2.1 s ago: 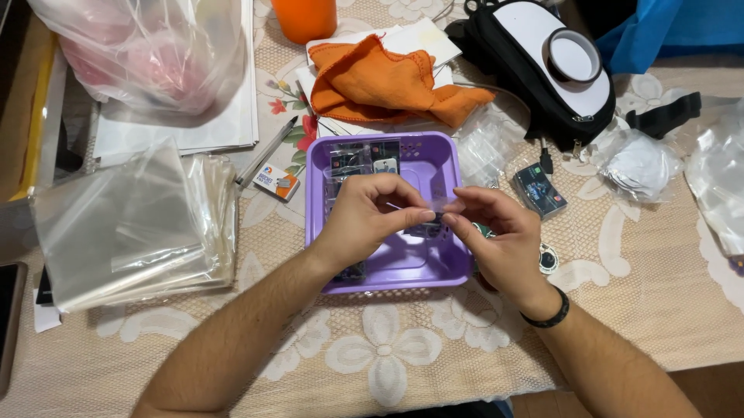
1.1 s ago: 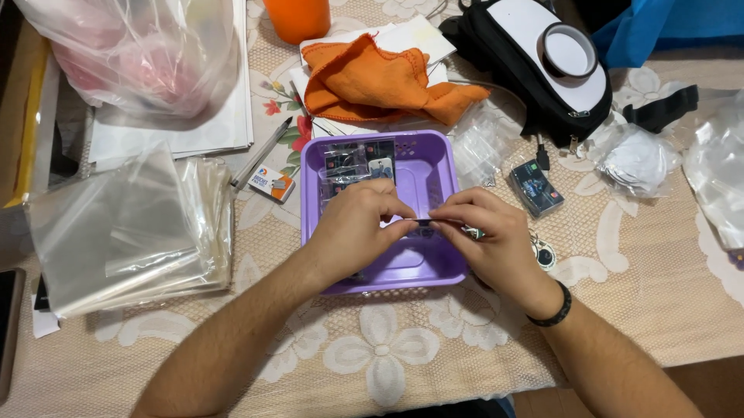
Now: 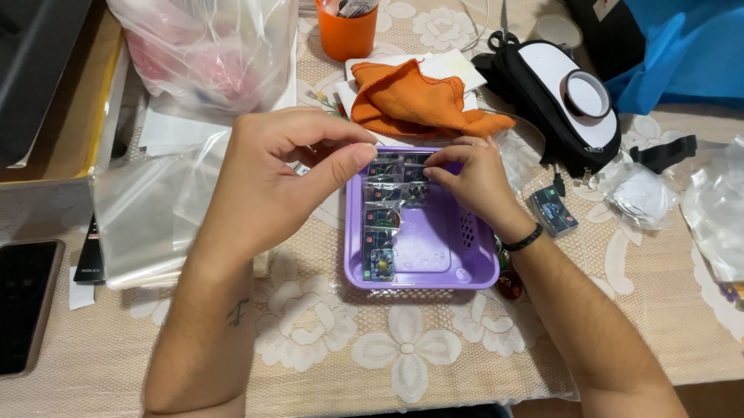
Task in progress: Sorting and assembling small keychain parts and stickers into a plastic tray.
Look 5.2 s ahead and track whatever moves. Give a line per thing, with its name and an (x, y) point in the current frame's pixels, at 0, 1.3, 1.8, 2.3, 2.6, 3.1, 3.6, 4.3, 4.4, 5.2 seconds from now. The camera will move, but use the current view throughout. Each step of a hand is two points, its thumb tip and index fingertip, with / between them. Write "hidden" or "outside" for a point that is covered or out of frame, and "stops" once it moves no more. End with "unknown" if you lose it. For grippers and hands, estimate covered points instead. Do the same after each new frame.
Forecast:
small clear zip bag: hidden (516, 173) (484, 226) (473, 215) (478, 218) (485, 213) (505, 251) (470, 224) (465, 228) (445, 200)
left hand: (373, 150)/(377, 144) (395, 165)/(396, 158) (478, 247)/(483, 200) (463, 220)/(469, 212) (458, 222)/(468, 175) (458, 255)/(470, 222) (485, 249)/(497, 212) (468, 223)/(473, 216) (459, 215)/(466, 207) (443, 184)/(451, 179)
right hand: (426, 171)/(428, 166) (528, 157)/(530, 160) (511, 229)/(479, 233) (489, 240)/(483, 201) (497, 228)/(498, 225) (514, 206)/(523, 193) (507, 240)/(508, 244) (524, 227)/(521, 215) (523, 234)/(519, 225) (479, 229)/(477, 230)

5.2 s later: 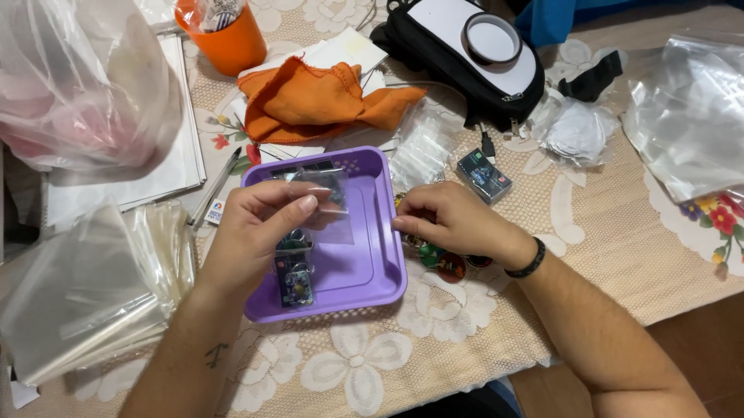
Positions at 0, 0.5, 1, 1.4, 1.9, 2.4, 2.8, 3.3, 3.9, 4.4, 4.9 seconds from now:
small clear zip bag: (327, 212) (294, 204) (295, 243) (297, 238) (351, 225) (339, 220) (336, 236) (344, 237) (366, 220) (373, 226) (374, 227)
green keychain: hidden hidden hidden hidden (435, 174) (460, 159) (453, 149) (372, 239) (413, 195) (414, 210) (400, 220)
left hand: (317, 197)/(331, 187) (291, 179)/(299, 171) (284, 228)/(294, 223) (287, 214)/(298, 212) (349, 206)/(355, 200) (336, 187)/(353, 187) (340, 195)/(352, 190) (338, 190)/(356, 187) (362, 211)/(362, 198) (367, 218)/(367, 205) (370, 220)/(371, 208)
right hand: (393, 224)/(396, 223) (452, 165)/(451, 158) (447, 216)/(444, 209) (427, 240)/(433, 223) (455, 169)/(452, 162) (461, 144)/(455, 128) (448, 148)/(449, 145) (374, 242)/(374, 225) (421, 201)/(429, 188) (419, 218)/(431, 205) (407, 225)/(415, 213)

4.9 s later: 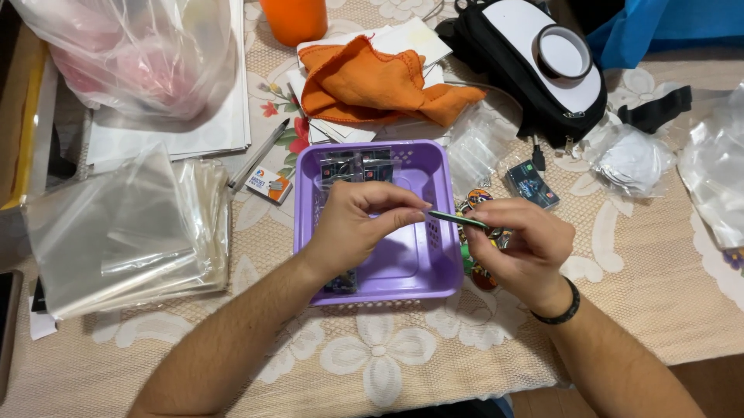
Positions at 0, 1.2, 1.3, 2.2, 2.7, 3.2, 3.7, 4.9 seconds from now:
small clear zip bag: (428, 221) (430, 229) (433, 229) (424, 223) (420, 226) (407, 231) (437, 199) (438, 221)
green keychain: (456, 218) (446, 228) (444, 228) (424, 222) (418, 229) (399, 235) (432, 200) (434, 228)
left hand: (425, 214)/(427, 201) (431, 229)/(434, 212) (430, 233)/(436, 219) (428, 238)/(433, 201) (431, 238)/(433, 189) (431, 232)/(433, 187) (426, 223)/(428, 195) (433, 250)/(441, 202)
right hand: (462, 224)/(474, 214) (434, 236)/(450, 216) (432, 235)/(443, 215) (436, 227)/(440, 222) (436, 226)/(440, 216) (431, 228)/(416, 221) (458, 202)/(465, 194) (464, 212)/(499, 190)

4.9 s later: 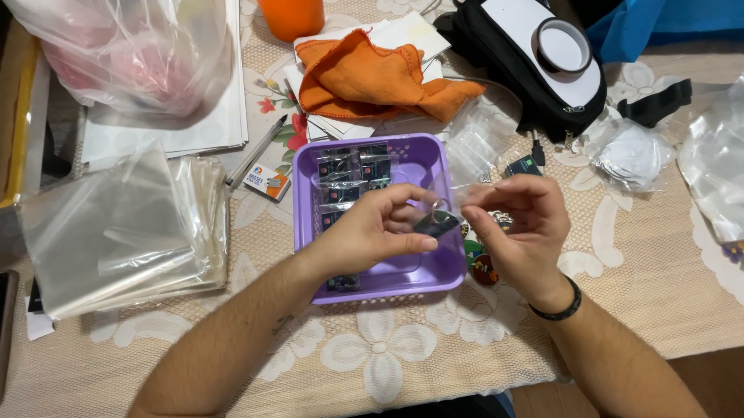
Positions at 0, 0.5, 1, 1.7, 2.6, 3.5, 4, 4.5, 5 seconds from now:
small clear zip bag: (439, 217) (447, 229) (409, 203) (398, 217) (397, 218) hidden hidden hidden hidden
green keychain: (436, 224) (448, 240) (404, 208) (396, 226) (397, 227) hidden hidden hidden hidden
stack of dark printed cards: (523, 170) (523, 170) (523, 170) (523, 170) (517, 155) (432, 237) (433, 245) (443, 240) (438, 223)
left hand: (435, 246)/(442, 198) (436, 231)/(442, 206) (409, 195)/(408, 192) (411, 199)/(408, 198) (389, 193)/(397, 203) (436, 265)/(435, 217) (441, 274)/(439, 236) (440, 266)/(439, 239) (438, 247)/(436, 225)
right hand: (465, 208)/(501, 185) (459, 226)/(492, 205) (565, 127)/(574, 131) (544, 155)/(554, 155) (534, 139)/(552, 146) (502, 234)/(487, 225) (487, 241)/(447, 237) (483, 223)/(474, 223) (580, 240)/(579, 215)

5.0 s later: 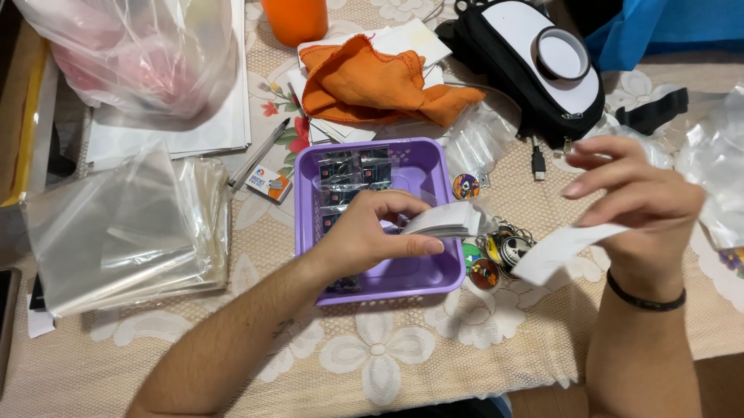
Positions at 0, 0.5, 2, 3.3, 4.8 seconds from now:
small clear zip bag: hidden hidden (423, 214) (434, 210) (445, 218)
stack of dark printed cards: (443, 221) (462, 223) (536, 172) stops
single dark printed card with white back: (564, 248) (497, 231) (478, 207) (474, 208) (487, 219)
left hand: (441, 247)/(439, 226) (434, 224)/(445, 216) (427, 218)/(419, 159) (429, 219)/(420, 160) (429, 223)/(426, 168)
right hand: (581, 241)/(580, 217) (512, 223)/(510, 215) (499, 211)/(509, 206) (486, 211)/(495, 204) (483, 219)/(492, 214)

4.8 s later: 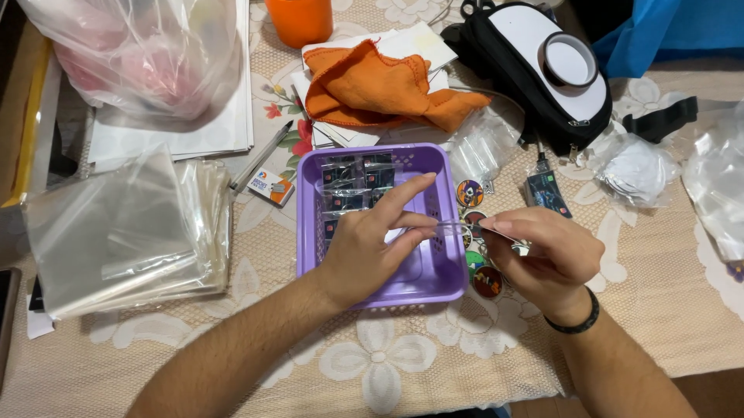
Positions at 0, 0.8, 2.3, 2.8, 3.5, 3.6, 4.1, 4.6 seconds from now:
small clear zip bag: (448, 229) (432, 228) (421, 231) (420, 230) (423, 231) (424, 231) (428, 233) (433, 238)
single dark printed card with white back: (491, 231) (463, 231) (464, 217) (463, 215) (465, 222) (466, 222) (471, 220) (472, 223)
left hand: (431, 233)/(429, 178) (428, 233)/(429, 178) (417, 242)/(439, 196) (419, 236)/(441, 198) (426, 239)/(441, 208) (425, 239)/(441, 210) (424, 240)/(439, 221) (425, 245)/(436, 235)
right hand: (486, 231)/(496, 226) (480, 235)/(473, 228) (480, 218)/(478, 213) (484, 208)/(476, 205) (477, 221)/(487, 217) (476, 220)/(488, 215) (474, 219)/(493, 225) (479, 220)/(497, 225)

